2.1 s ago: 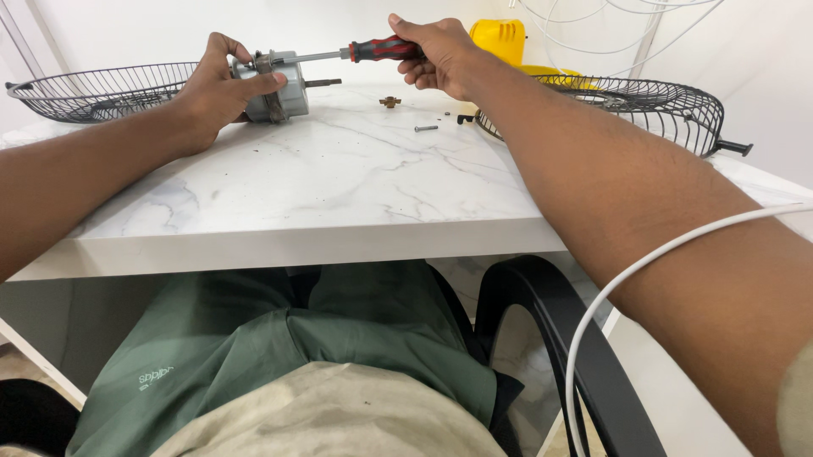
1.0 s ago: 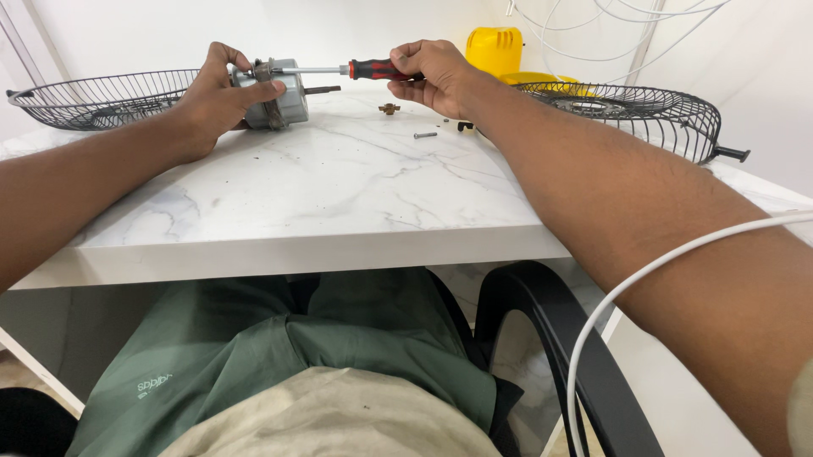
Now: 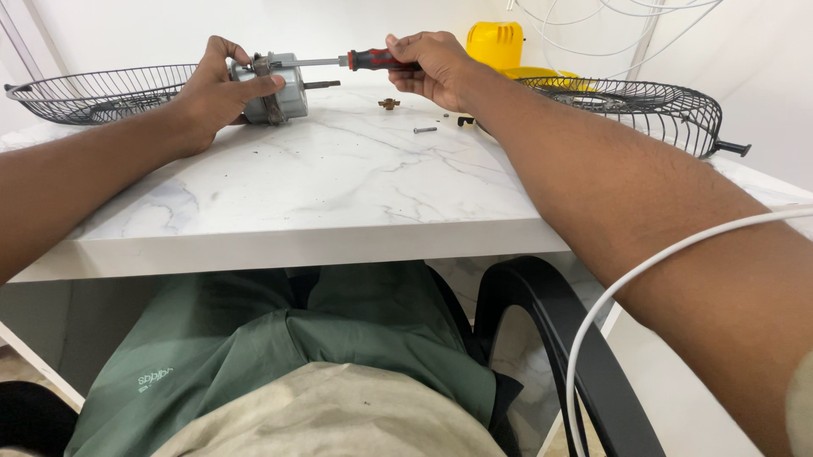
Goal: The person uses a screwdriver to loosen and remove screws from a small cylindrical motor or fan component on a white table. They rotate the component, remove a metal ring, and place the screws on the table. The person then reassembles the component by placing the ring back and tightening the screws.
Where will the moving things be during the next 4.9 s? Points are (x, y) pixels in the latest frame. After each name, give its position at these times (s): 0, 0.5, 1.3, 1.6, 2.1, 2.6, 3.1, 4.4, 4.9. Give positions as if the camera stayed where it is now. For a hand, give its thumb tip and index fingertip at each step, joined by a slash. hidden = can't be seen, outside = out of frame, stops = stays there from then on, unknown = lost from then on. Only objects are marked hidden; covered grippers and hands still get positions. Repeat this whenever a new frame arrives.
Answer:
right hand: (390, 35)/(391, 57) (390, 37)/(392, 54) (383, 41)/(384, 45) (387, 41)/(397, 62) (384, 41)/(386, 51) (382, 38)/(389, 68) (387, 36)/(389, 32) (390, 57)/(393, 32) (380, 59)/(386, 63)

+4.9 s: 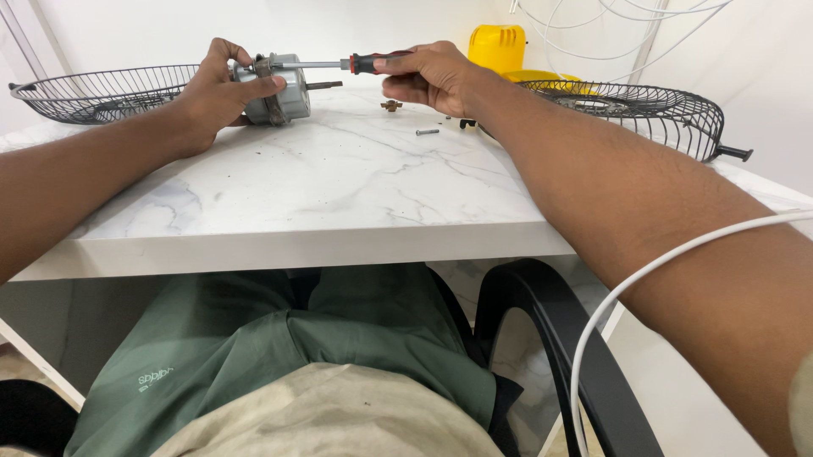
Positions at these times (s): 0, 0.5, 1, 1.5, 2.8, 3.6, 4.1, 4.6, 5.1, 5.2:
right hand: (383, 62)/(389, 66) (391, 61)/(392, 50) (398, 35)/(397, 42) (391, 42)/(393, 58) (386, 41)/(395, 69) (398, 42)/(399, 56) (387, 38)/(393, 70) (392, 23)/(397, 64) (390, 29)/(394, 68) (394, 32)/(394, 59)

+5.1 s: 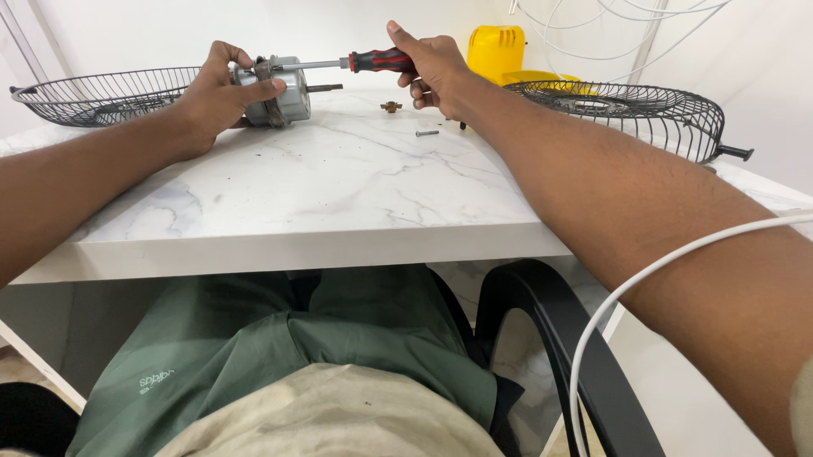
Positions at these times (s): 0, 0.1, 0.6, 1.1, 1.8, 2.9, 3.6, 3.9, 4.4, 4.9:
right hand: (388, 29)/(393, 67) (392, 32)/(393, 59) (393, 39)/(391, 49) (388, 52)/(389, 52) (394, 18)/(394, 58) (393, 40)/(397, 48) (381, 43)/(390, 66) (385, 45)/(387, 48) (388, 62)/(386, 47) (398, 44)/(396, 56)

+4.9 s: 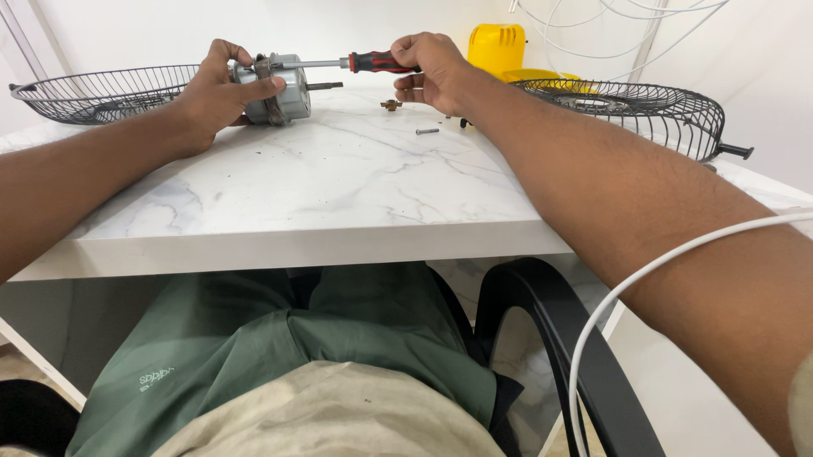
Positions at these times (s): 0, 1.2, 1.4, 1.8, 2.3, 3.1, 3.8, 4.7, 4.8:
right hand: (398, 42)/(396, 54) (384, 42)/(400, 63) (383, 41)/(389, 54) (385, 41)/(393, 63) (388, 34)/(396, 71) (389, 38)/(399, 66) (386, 27)/(400, 59) (394, 67)/(388, 45) (392, 63)/(388, 59)

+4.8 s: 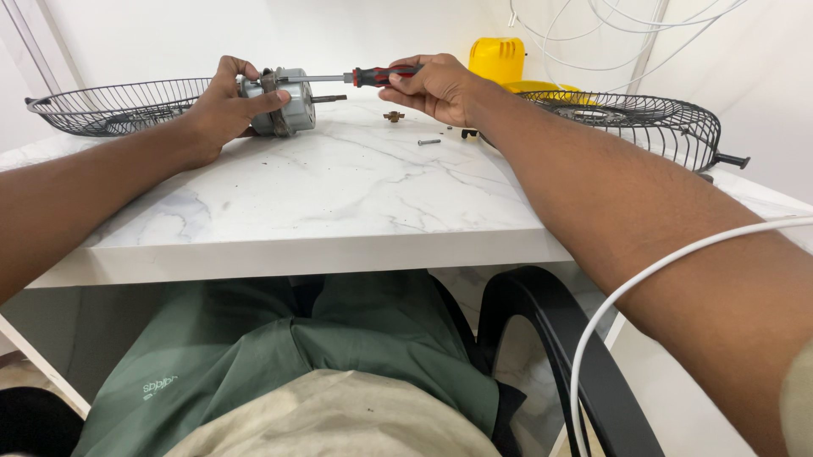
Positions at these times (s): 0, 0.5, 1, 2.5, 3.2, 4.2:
left hand: (285, 98)/(255, 80) (285, 98)/(253, 79) (285, 98)/(254, 78) (287, 100)/(258, 79) (257, 89)/(259, 84) (260, 84)/(257, 83)
right hand: (393, 75)/(389, 71) (395, 59)/(395, 60) (395, 48)/(393, 67) (394, 55)/(399, 85) (397, 65)/(396, 69) (390, 57)/(398, 85)

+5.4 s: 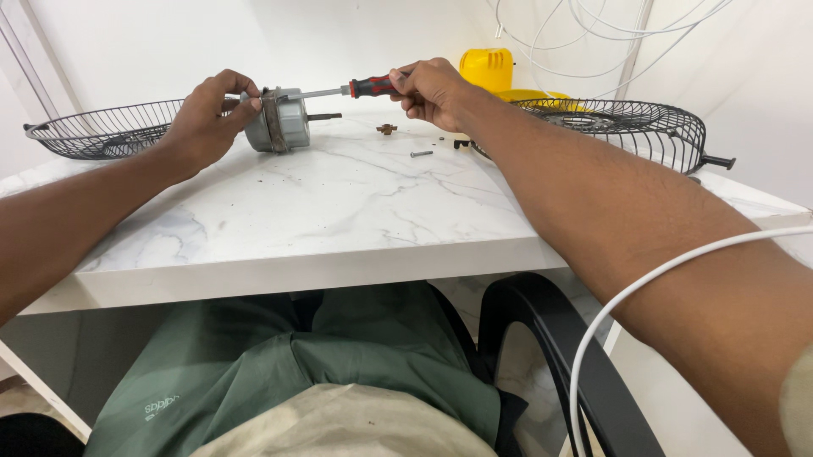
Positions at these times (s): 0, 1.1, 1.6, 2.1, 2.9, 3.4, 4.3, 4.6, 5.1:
red and black screwdriver: (353, 88) (349, 89) (350, 93) (347, 86) (349, 86) (348, 88) (370, 110) (373, 127) (369, 131)
left hand: (257, 103)/(253, 100) (253, 101)/(251, 99) (253, 105)/(251, 101) (250, 102)/(250, 98) (254, 105)/(250, 101) (253, 105)/(249, 100) (305, 133)/(247, 82) (290, 133)/(240, 97) (285, 130)/(250, 121)
right hand: (391, 79)/(388, 81) (384, 77)/(384, 84) (383, 73)/(388, 90) (383, 88)/(380, 75) (382, 77)/(382, 77) (379, 73)/(383, 86) (381, 97)/(393, 99) (386, 135)/(396, 122) (359, 110)/(376, 115)

